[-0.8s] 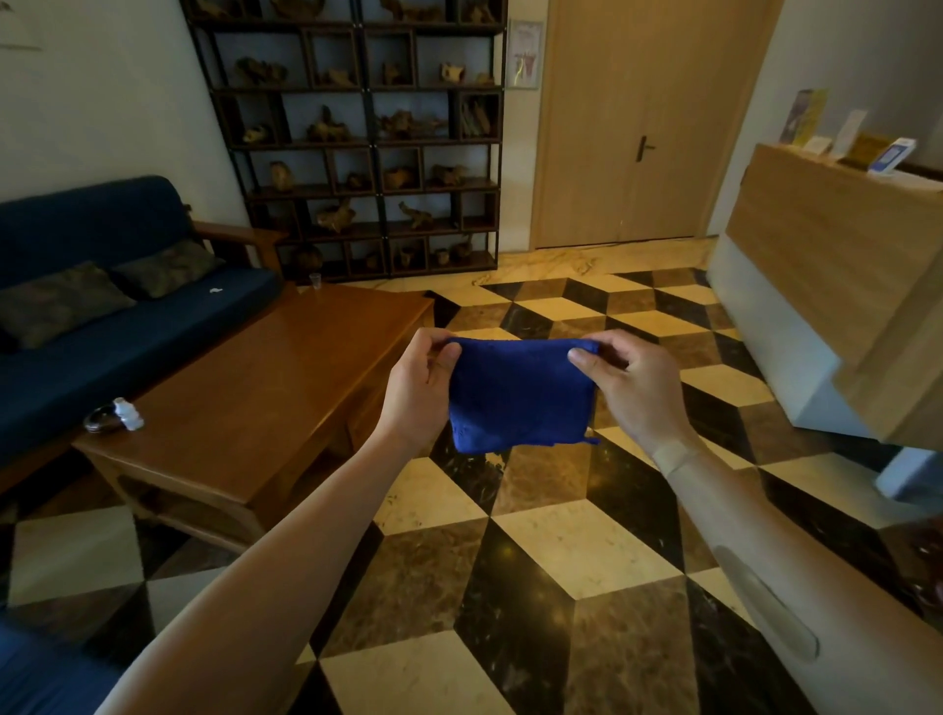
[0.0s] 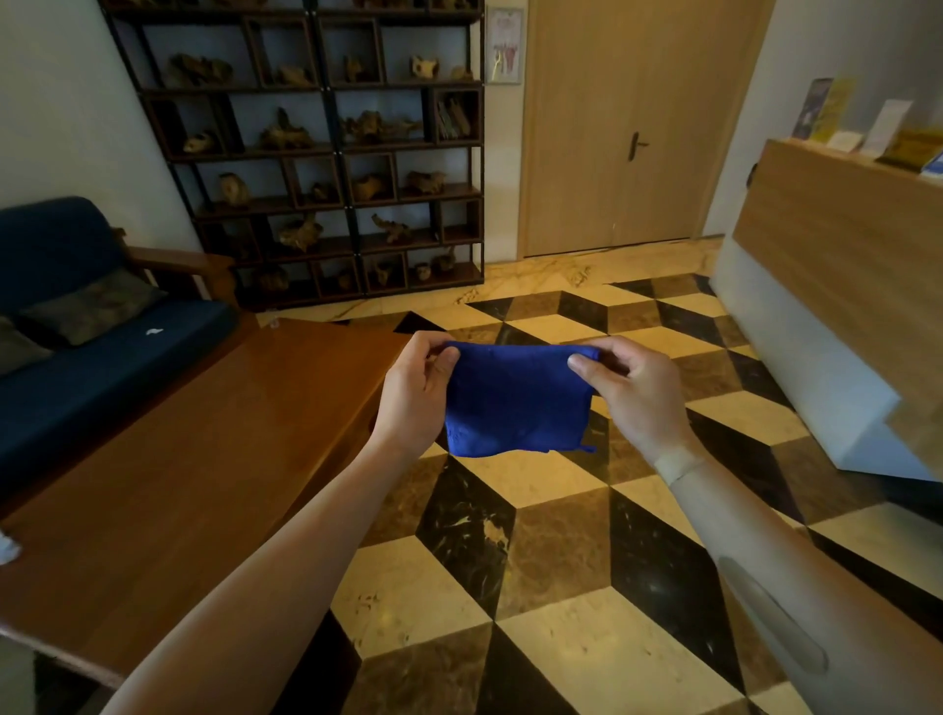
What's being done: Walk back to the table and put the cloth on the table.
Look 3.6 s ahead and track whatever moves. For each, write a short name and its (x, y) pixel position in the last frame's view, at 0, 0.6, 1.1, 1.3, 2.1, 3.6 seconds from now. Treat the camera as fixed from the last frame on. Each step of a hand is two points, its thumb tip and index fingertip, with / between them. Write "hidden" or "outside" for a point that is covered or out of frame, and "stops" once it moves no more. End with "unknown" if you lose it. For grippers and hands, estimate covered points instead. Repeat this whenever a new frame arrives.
blue folded cloth: (519, 398) (545, 270) (500, 240) (482, 224) (443, 191) (333, 236)
left hand: (446, 350)/(458, 341) (497, 245)/(502, 240) (463, 220)/(465, 217) (450, 206)/(452, 204) (414, 184)/(415, 182) (309, 239)/(312, 233)
right hand: (576, 357)/(575, 350) (574, 242)/(572, 241) (521, 218)/(519, 218) (501, 204)/(500, 204) (451, 175)/(449, 173) (335, 226)/(332, 224)

